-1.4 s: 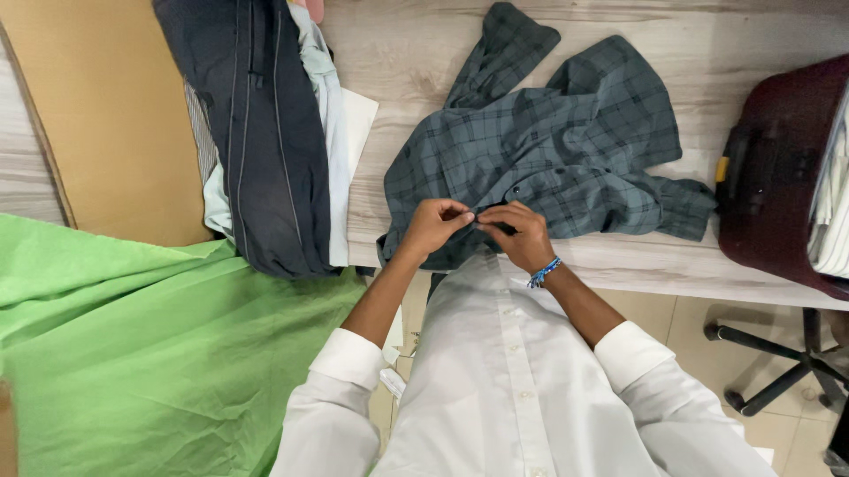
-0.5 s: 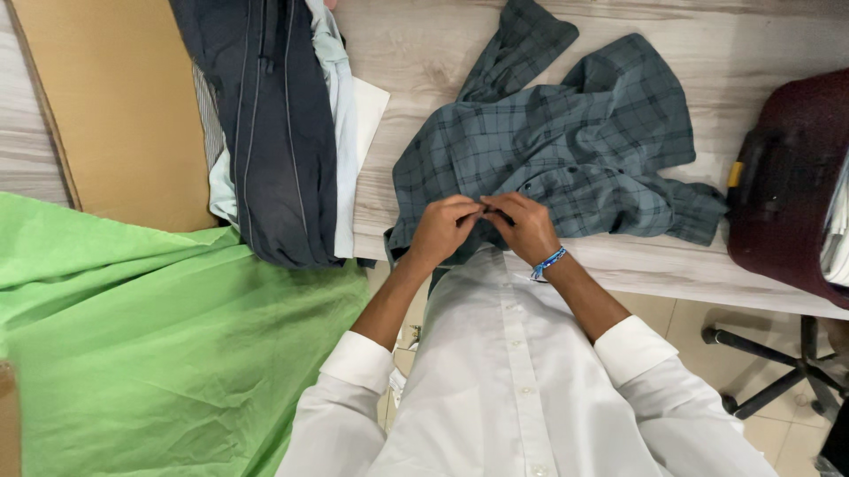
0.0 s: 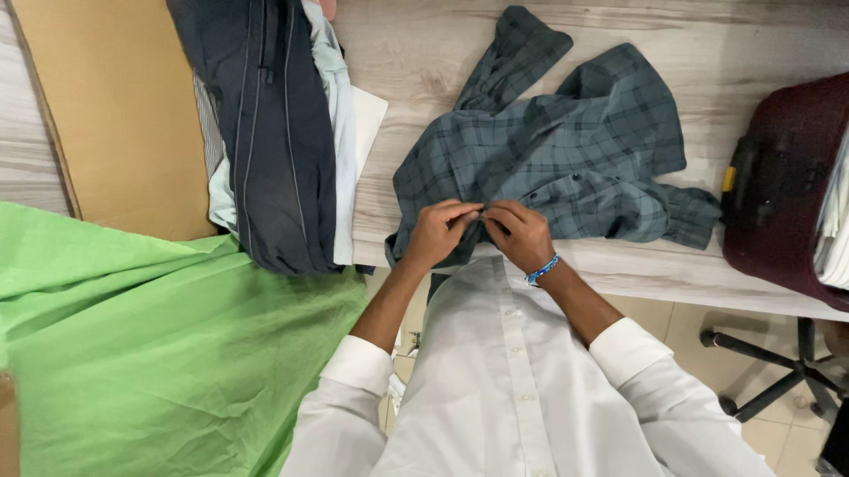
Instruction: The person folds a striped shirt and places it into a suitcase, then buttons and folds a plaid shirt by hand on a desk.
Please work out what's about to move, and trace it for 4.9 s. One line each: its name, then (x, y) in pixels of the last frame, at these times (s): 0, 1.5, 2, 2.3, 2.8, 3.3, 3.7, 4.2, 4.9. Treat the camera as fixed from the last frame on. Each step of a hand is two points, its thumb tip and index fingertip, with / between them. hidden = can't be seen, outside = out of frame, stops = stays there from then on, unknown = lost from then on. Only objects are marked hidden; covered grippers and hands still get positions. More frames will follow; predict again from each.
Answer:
left hand: (474, 213)/(478, 203) (508, 232)/(510, 219) (508, 230)/(506, 222) (508, 235)/(508, 227) (506, 232)/(506, 230) (501, 223)/(509, 199) (508, 204)/(504, 202) (514, 204)/(513, 196) (513, 207)/(517, 199)
right hand: (487, 217)/(491, 211) (524, 235)/(525, 217) (515, 239)/(518, 229) (519, 236)/(523, 221) (515, 238)/(520, 229) (518, 239)/(518, 232) (521, 226)/(521, 220) (522, 214)/(522, 207) (518, 207)/(526, 195)

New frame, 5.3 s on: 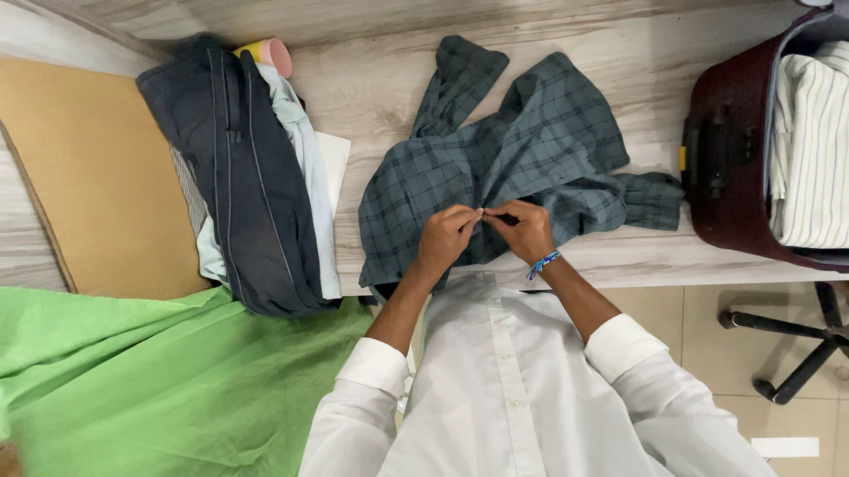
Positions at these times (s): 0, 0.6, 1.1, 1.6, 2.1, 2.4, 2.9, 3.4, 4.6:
left hand: (480, 216)/(479, 211) (472, 214)/(472, 208) (458, 231)/(456, 224) (460, 235)/(457, 231) (508, 205)/(509, 203) (514, 213)/(512, 210) (518, 214)/(519, 207) (517, 214)/(518, 208) (480, 224)/(478, 216)
right hand: (487, 217)/(490, 209) (488, 227)/(500, 209) (516, 227)/(515, 213) (512, 233)/(516, 225) (519, 239)/(522, 231) (521, 225)/(524, 214) (525, 218)/(528, 211) (527, 215)/(528, 208) (577, 222)/(582, 206)

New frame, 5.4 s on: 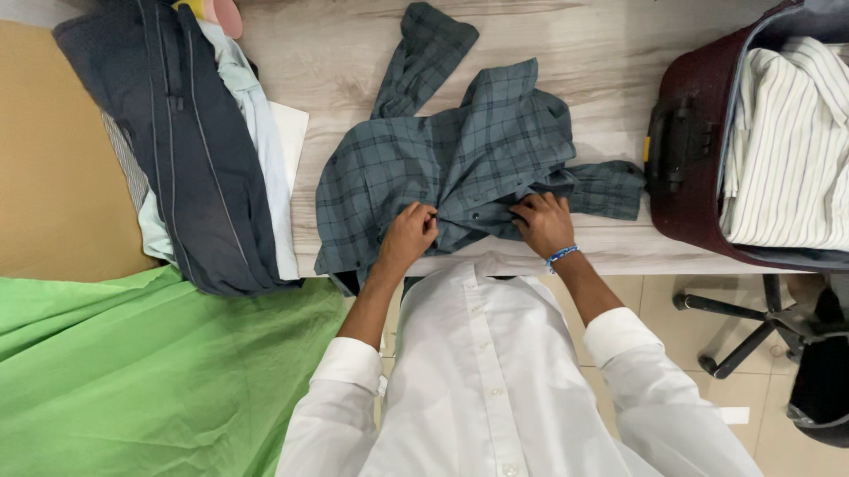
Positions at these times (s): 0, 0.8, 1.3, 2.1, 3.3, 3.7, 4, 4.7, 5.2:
left hand: (433, 222)/(432, 211) (465, 204)/(472, 190) (471, 184)/(471, 182) (484, 199)/(480, 197) (486, 197)/(488, 189) (484, 201)/(486, 193) stops
right hand: (516, 221)/(513, 210) (481, 218)/(481, 203) (490, 210)/(490, 196) (491, 206)/(495, 194) (496, 199)/(498, 195) (496, 200)/(500, 180) (496, 198)/(494, 189) (489, 198)/(495, 196) (488, 207)/(491, 202)

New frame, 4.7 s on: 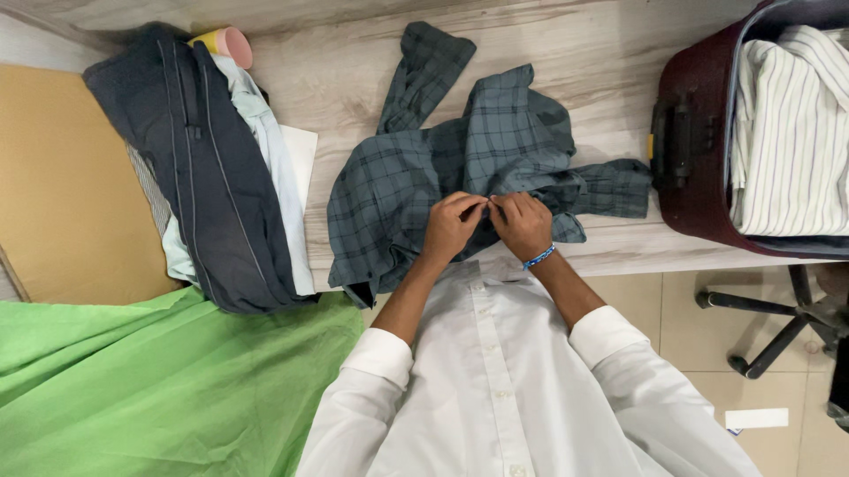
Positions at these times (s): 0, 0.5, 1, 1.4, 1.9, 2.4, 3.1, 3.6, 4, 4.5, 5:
left hand: (483, 205)/(483, 199) (484, 208)/(488, 199) (484, 206)/(484, 202) (469, 226)/(467, 220) (474, 230)/(467, 226) (507, 232)/(503, 228) (493, 216)/(491, 206) (506, 207)/(503, 204) (509, 211)/(507, 206) stops
right hand: (491, 203)/(497, 201) (490, 212)/(493, 207) (492, 218)/(502, 207) (520, 238)/(525, 221) (521, 232)/(524, 228) (515, 241)/(521, 225) (508, 234)/(510, 225) (513, 222)/(517, 216) (519, 216)/(522, 209) stops

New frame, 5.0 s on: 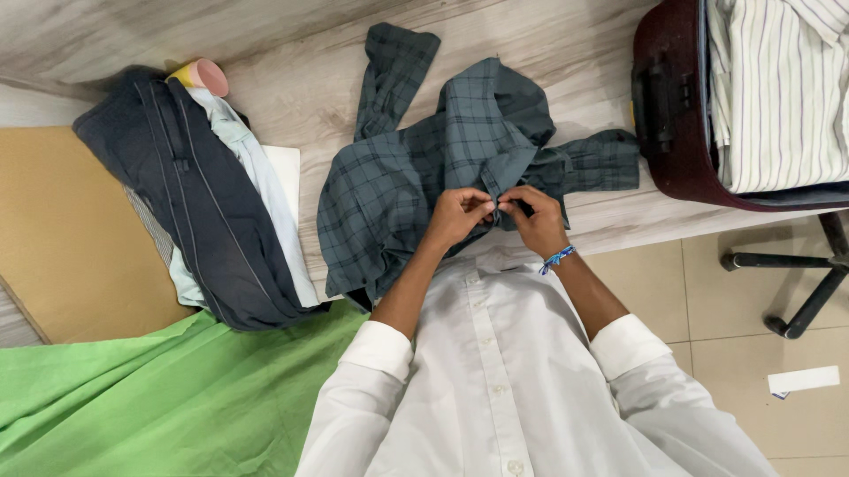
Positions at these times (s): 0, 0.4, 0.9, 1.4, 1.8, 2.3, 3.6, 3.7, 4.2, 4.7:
dark teal plaid shirt: (451, 162) (454, 161) (445, 164) (440, 167) (431, 175) (439, 167) (427, 172) (426, 173) (420, 172) (418, 172)
left hand: (492, 205)/(493, 202) (492, 205)/(493, 203) (492, 200)/(494, 202) (501, 202)/(503, 199) (496, 199)/(492, 193) (347, 306)/(330, 285) (370, 272)/(365, 273) (369, 271)/(366, 272) (348, 273)/(344, 275) (343, 266)/(346, 260)
right hand: (502, 204)/(503, 197) (511, 206)/(502, 199) (511, 208)/(501, 205) (509, 200)/(509, 196) (548, 177)/(546, 176) (434, 245)/(428, 228) (360, 267)/(363, 259) (358, 274)/(359, 264) (357, 279)/(356, 269) (368, 276)/(367, 265)

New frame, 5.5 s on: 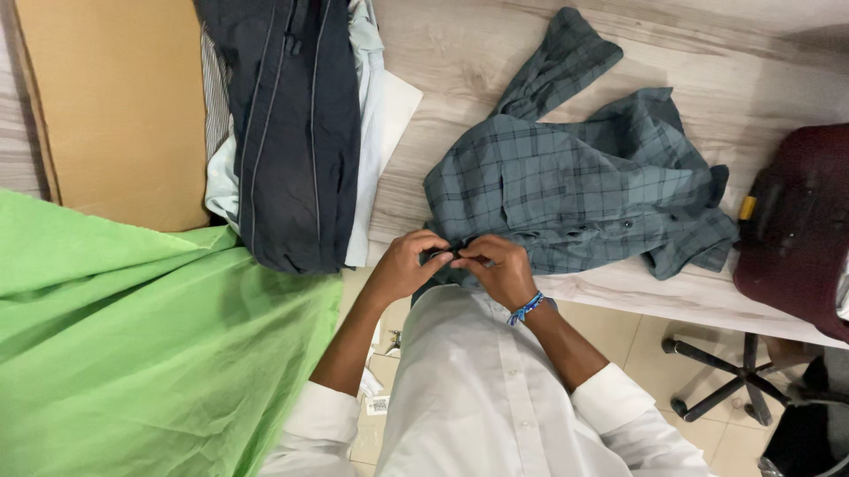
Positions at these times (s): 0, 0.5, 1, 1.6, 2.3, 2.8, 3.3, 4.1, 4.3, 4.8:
dark teal plaid shirt: (573, 184) (572, 183) (576, 189) (577, 191) (582, 187) (582, 189) (577, 186) (585, 186) (584, 188) (626, 206)
left hand: (450, 256)/(447, 249) (452, 255)/(454, 249) (450, 264)/(448, 256) (457, 262)/(453, 252) (460, 264)/(457, 256) (466, 256)/(472, 245) (478, 242)/(475, 238) (464, 237)/(456, 230) (444, 235)/(442, 227) (515, 268)/(517, 255)
right hand: (456, 263)/(464, 253) (458, 260)/(464, 241) (460, 262)/(466, 256) (466, 265)/(467, 253) (472, 255)/(472, 250) (479, 259)/(478, 255) (497, 249)/(492, 244) (534, 269)/(550, 254) (530, 265)/(543, 257) (535, 283)/(550, 253)

